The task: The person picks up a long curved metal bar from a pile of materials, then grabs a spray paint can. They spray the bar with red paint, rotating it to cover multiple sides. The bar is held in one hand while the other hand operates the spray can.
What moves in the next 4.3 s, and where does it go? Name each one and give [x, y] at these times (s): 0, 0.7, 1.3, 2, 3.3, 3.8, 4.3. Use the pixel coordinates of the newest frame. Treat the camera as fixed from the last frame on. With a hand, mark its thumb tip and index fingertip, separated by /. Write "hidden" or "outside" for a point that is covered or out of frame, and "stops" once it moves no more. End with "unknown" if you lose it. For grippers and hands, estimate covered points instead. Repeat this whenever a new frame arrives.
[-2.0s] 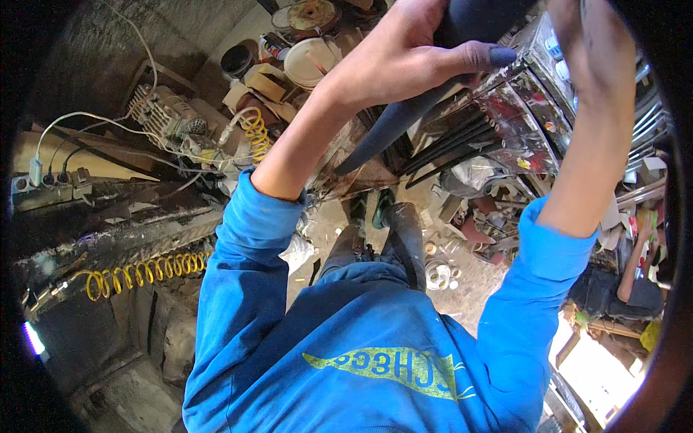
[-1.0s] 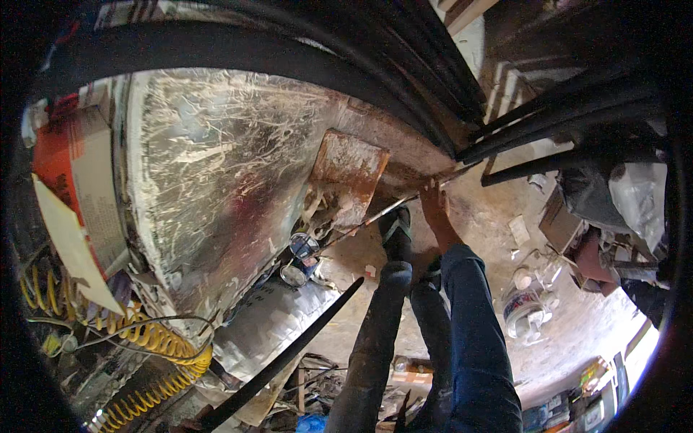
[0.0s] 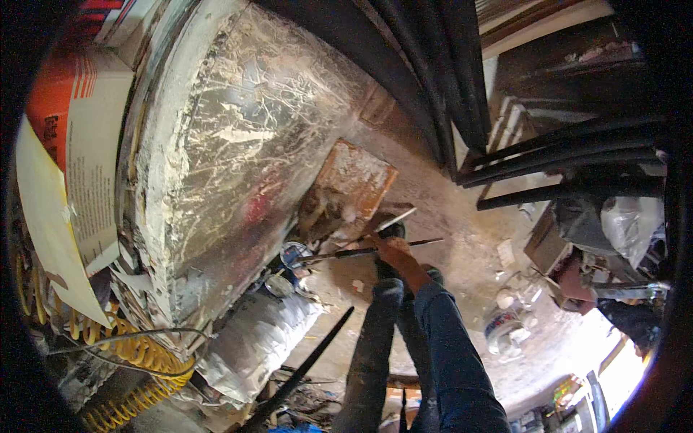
long curved black sheath-like bar with a wooden stick handle: [298, 373] outside hidden hidden hidden hidden hidden
thin dark paint-stained stick with a pale tip: [374, 250] outside hidden hidden hidden hidden hidden
thin light paint-stained wooden stick: [374, 231] outside hidden hidden hidden hidden hidden
left hand: [262, 384]/[266, 375] outside unknown
right hand: [379, 249]/[370, 234] [412, 402]/[408, 381] unknown

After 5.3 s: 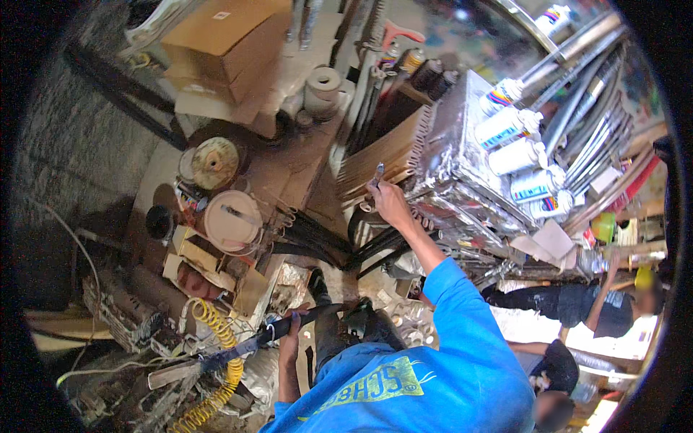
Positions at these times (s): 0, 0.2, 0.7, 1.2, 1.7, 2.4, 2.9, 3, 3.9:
long curved black sheath-like bar with a wooden stick handle: [279, 328] [287, 323] [280, 332] [277, 340] [274, 340] [317, 280] [368, 284] [386, 282] [385, 369]
thin dark paint-stained stick with a pale tip: [376, 184] [384, 189] [318, 185] [283, 185] [280, 182] hidden hidden hidden hidden
left hand: [294, 313]/[306, 314] [305, 312]/[312, 314] [303, 316]/[310, 317] [293, 325]/[302, 324] [288, 325]/[297, 322] [349, 286]/[343, 285] [402, 286]/[399, 247] [406, 278]/[400, 243] unknown
right hand: [372, 186]/[376, 186] [380, 191]/[380, 187] [314, 190]/[318, 176] [285, 192]/[285, 180] [286, 188]/[278, 174] [321, 301]/[322, 285] [343, 310]/[349, 270] [365, 298]/[409, 261] [423, 412]/[430, 396]

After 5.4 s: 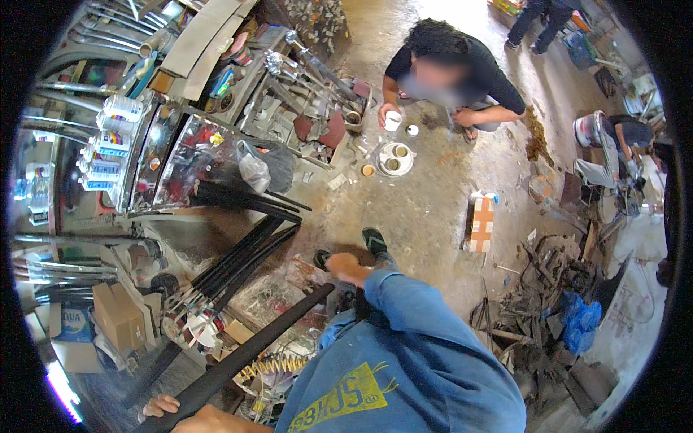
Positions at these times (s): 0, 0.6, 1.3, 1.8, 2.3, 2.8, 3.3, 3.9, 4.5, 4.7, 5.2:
long curved black sheath-like bar with a wooden stick handle: [238, 357] [208, 345] [227, 257] [480, 330] [353, 271] [322, 294] [323, 292] [334, 283] [357, 281] [355, 281] [339, 284]
left hand: outside/[149, 413] [187, 357]/[197, 335] [295, 279]/[287, 260] [338, 308]/[340, 298] [343, 254]/[344, 240] [319, 279]/[329, 273] [327, 282]/[336, 279] [334, 282]/[340, 282] [348, 333]/[346, 317] [338, 339]/[346, 340] [335, 345]/[340, 344]
right hand: [333, 271]/[335, 269] [393, 265]/[397, 272] [186, 283]/[179, 253] unknown

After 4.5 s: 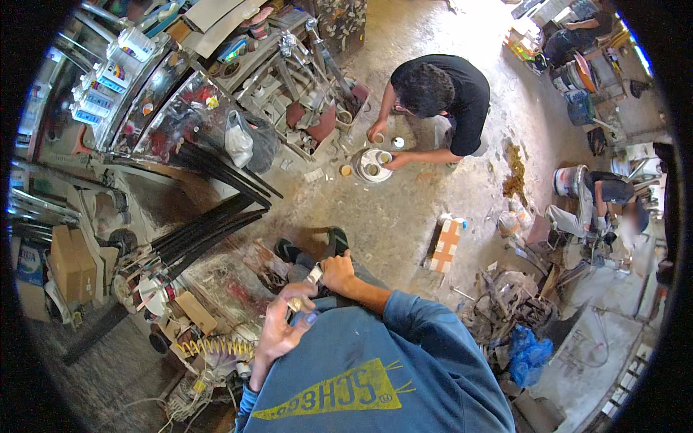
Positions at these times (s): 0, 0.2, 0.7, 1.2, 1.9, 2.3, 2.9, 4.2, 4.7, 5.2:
long curved black sheath-like bar with a wooden stick handle: [323, 268] [320, 268] [304, 269] [297, 267] [300, 269] [296, 270] [300, 265] [293, 268] [294, 258] [278, 272]
left hand: [311, 315]/[311, 298] [301, 318]/[307, 323] [295, 327]/[298, 327] [293, 322]/[281, 324] [298, 317]/[296, 306] [296, 318]/[298, 302] [288, 317]/[292, 307] [280, 303]/[272, 291] [281, 288]/[281, 279] [261, 286]/[263, 277]
right hand: [321, 277]/[325, 272] [322, 286]/[324, 280] [305, 278]/[307, 263] [300, 276]/[296, 264] [308, 284]/[293, 261] [318, 286]/[296, 266] [317, 279]/[302, 264] [339, 193]/[344, 178] [305, 236]/[308, 237] outside

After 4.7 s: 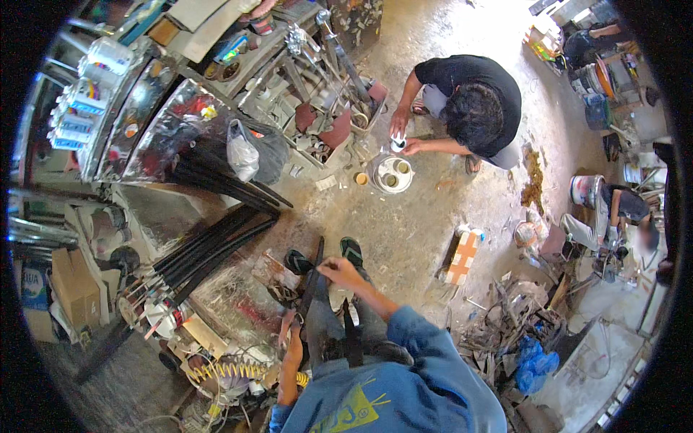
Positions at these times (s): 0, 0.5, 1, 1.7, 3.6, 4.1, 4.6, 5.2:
long curved black sheath-like bar with a wooden stick handle: [309, 292] [293, 312] [283, 317] [250, 341] [184, 387] [156, 374] [179, 412] [245, 286]
left hand: [296, 325]/[295, 314] [275, 327]/[276, 317] [259, 324]/[264, 315] [214, 347]/[220, 331] [159, 410]/[147, 393] unknown

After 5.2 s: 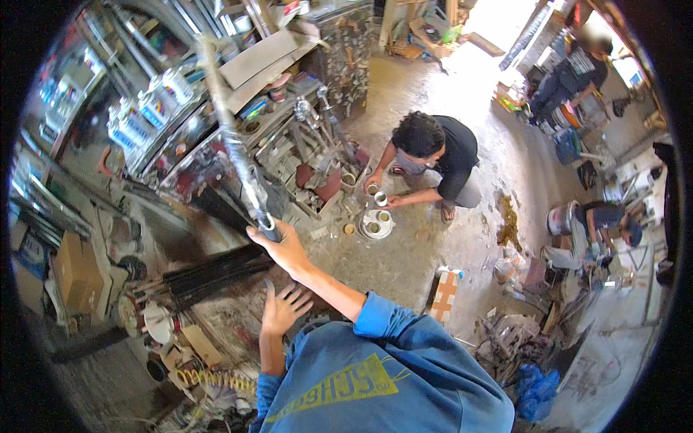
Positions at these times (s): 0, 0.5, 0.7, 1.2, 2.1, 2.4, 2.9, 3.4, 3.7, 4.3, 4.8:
long curved black sheath-like bar with a wooden stick handle: [271, 231] [232, 277] [221, 283] [214, 280] [180, 169] [126, 253] [149, 287] [178, 233] [223, 293] [280, 161] [203, 138]
left hand: [271, 283]/[292, 282] [208, 262]/[218, 256] [209, 276]/[220, 269] [198, 290]/[209, 277] [169, 240]/[161, 231] [60, 230]/[72, 177] [59, 255]/[84, 276] [261, 360]/[270, 327] [175, 285]/[166, 277] [266, 290]/[250, 284] [261, 316]/[251, 315]
right hand: [248, 231]/[254, 232] [225, 314]/[231, 290] [197, 314]/[208, 297] [195, 311]/[212, 297] [173, 207]/[183, 203] [168, 235]/[185, 287] [200, 297]/[195, 270] [231, 270]/[239, 261] [304, 304]/[317, 286] [294, 78]/[286, 72] unknown

